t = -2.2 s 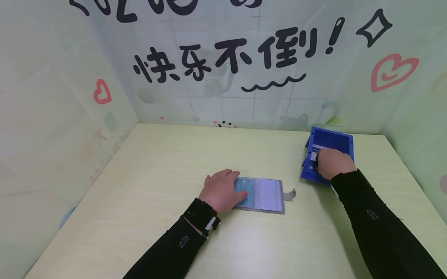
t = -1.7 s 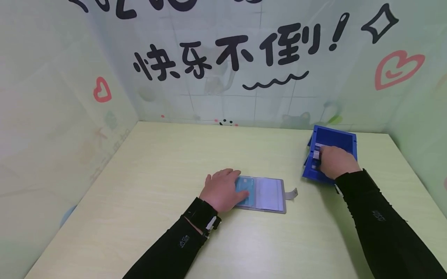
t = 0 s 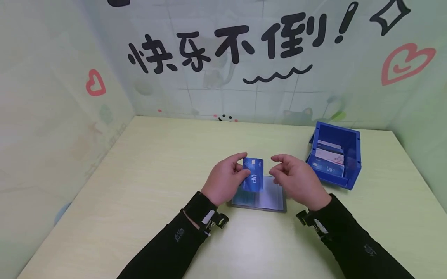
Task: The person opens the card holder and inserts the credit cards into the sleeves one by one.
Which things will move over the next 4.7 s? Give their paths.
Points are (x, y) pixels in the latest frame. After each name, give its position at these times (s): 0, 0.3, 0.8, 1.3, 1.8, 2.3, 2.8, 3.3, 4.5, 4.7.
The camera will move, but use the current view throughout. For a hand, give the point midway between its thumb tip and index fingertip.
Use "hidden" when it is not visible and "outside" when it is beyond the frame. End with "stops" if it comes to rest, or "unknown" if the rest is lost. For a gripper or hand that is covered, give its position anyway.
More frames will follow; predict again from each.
blue credit card: (253, 174) (248, 180) (247, 187) (250, 190) (250, 191) (252, 191) (258, 191) (261, 192) (269, 194) (269, 194)
left hand: (246, 162) (242, 166) (242, 172) (247, 178) (247, 178) (248, 179) (251, 181) (253, 184) (258, 188) (258, 188)
right hand: (266, 167) (273, 182) (271, 190) (270, 190) (270, 190) (270, 191) (270, 190) (270, 190) (271, 182) (270, 180)

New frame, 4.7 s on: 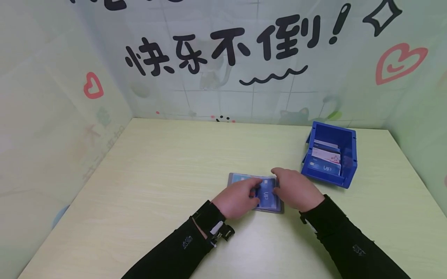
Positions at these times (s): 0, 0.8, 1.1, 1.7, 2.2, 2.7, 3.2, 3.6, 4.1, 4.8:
blue credit card: (266, 194) (253, 184) hidden hidden hidden hidden hidden hidden hidden hidden
blue credit card: (324, 167) (324, 167) (324, 167) (324, 167) (324, 167) (324, 167) (315, 164) (315, 161) (315, 161) (321, 163)
left hand: (256, 188) (254, 180) (245, 176) (239, 180) (236, 184) stops
right hand: (267, 180) (256, 175) (257, 181) (257, 185) (264, 178) (314, 151) (311, 161) (312, 164) (312, 161) (315, 153)

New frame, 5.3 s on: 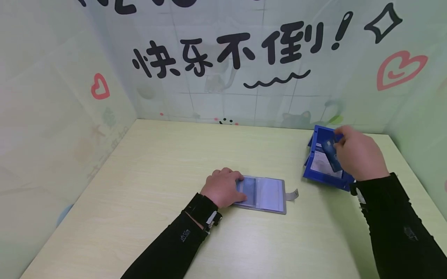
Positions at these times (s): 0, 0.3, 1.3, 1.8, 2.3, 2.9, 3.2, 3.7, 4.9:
blue credit card: (332, 155) (305, 164) (265, 189) (263, 190) (261, 192) (257, 192) (257, 192) (253, 191) (249, 192)
right hand: (326, 141) (300, 150) (262, 177) (261, 179) (259, 183) (258, 188) (259, 193) (256, 190) (251, 191)

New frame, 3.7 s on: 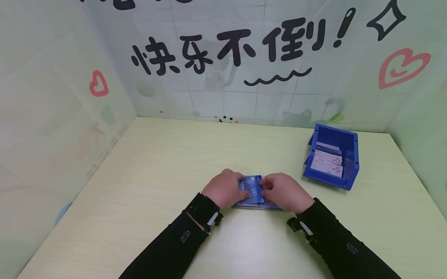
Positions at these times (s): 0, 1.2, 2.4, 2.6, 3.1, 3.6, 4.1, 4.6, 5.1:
blue credit card: (253, 190) (248, 190) (244, 185) (244, 184) hidden hidden hidden hidden hidden
left hand: (243, 184) (240, 176) (235, 170) (236, 169) (245, 169) (255, 173) (254, 180) (255, 184) (256, 184)
right hand: (256, 189) (250, 190) (275, 183) (273, 184) (269, 181) (265, 180) (266, 182) (268, 186) (261, 187)

